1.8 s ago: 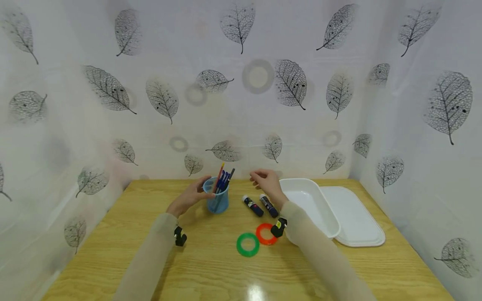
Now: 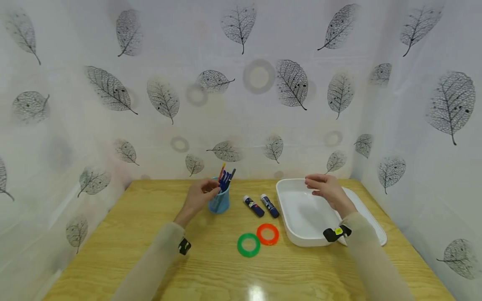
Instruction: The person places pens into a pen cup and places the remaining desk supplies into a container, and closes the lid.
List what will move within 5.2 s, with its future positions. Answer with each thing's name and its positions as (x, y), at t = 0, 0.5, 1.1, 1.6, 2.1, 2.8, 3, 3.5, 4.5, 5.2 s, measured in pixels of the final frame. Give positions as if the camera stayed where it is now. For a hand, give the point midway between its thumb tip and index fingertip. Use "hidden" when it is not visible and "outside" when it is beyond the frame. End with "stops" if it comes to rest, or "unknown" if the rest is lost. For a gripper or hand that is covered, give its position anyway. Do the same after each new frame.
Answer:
green tape roll: (249, 245) (249, 245) (249, 245) (249, 245) (249, 245) (248, 245) (249, 244) (248, 237) (257, 215) (268, 209)
left hand: (219, 188) (227, 196) (240, 218) (245, 234) (246, 242) (248, 244) (248, 244) (247, 237) (258, 219) (269, 212)
right hand: (306, 179) (323, 183) (328, 197) (329, 203) stops

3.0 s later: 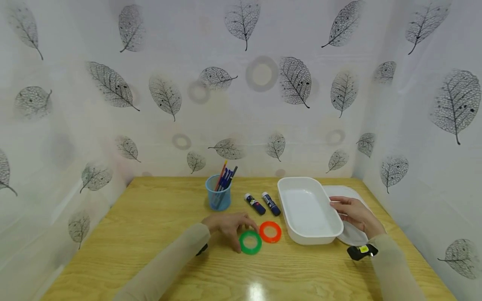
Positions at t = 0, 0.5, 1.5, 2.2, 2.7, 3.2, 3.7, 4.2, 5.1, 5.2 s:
green tape roll: (250, 242) (249, 234) (259, 213) (270, 207) (277, 205) (288, 207) (300, 208) (308, 209) (309, 216) (310, 217)
left hand: (249, 241) (249, 235) (260, 217) (271, 210) (279, 209) (289, 209) (300, 210) (308, 211) (310, 217) (310, 218)

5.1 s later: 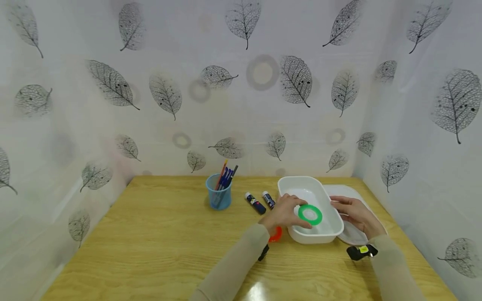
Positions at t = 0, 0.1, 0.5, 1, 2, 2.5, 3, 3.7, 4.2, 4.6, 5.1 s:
green tape roll: (310, 215) (310, 216) (307, 227) stops
left hand: (311, 216) (311, 217) (310, 215) (304, 203) (283, 209) (274, 222) (269, 223) (270, 227) (270, 232) stops

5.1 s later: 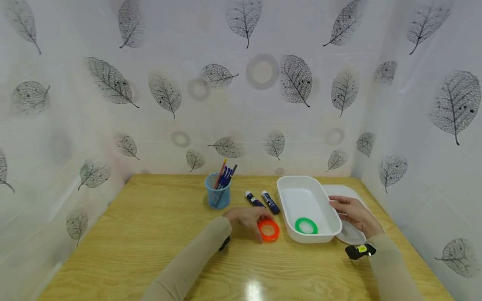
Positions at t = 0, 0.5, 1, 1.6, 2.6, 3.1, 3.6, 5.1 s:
orange tape roll: (268, 229) (269, 226) (270, 220) (276, 213) (289, 207) (292, 200) (297, 199) (295, 210)
left hand: (268, 232) (269, 231) (271, 224) (278, 215) (290, 207) (294, 201) (299, 199) (297, 196)

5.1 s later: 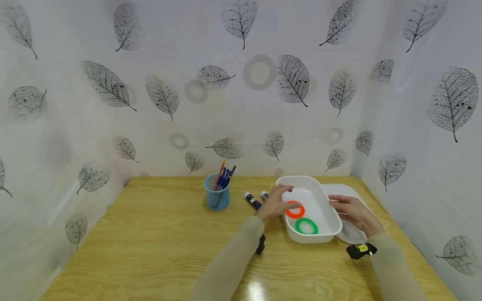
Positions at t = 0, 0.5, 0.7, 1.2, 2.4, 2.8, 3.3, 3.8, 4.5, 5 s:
left hand: (297, 196) (285, 193) (280, 193) (268, 196) (257, 199) (256, 202) (254, 206) (254, 210) (257, 206) (259, 199)

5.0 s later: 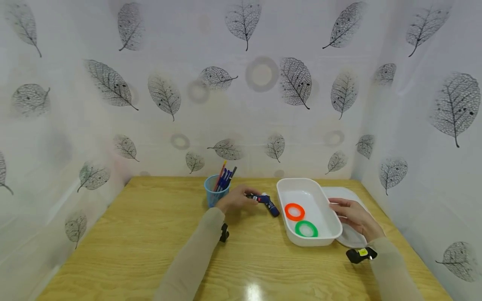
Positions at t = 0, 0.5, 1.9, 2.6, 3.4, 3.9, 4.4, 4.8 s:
dark blue glue stick: (258, 197) (264, 196) (292, 202) (300, 206) (310, 212) (313, 218) (310, 235) (310, 235)
left hand: (260, 200) (266, 198) (294, 204) (302, 209) (312, 215) (315, 217) (308, 210) (300, 206)

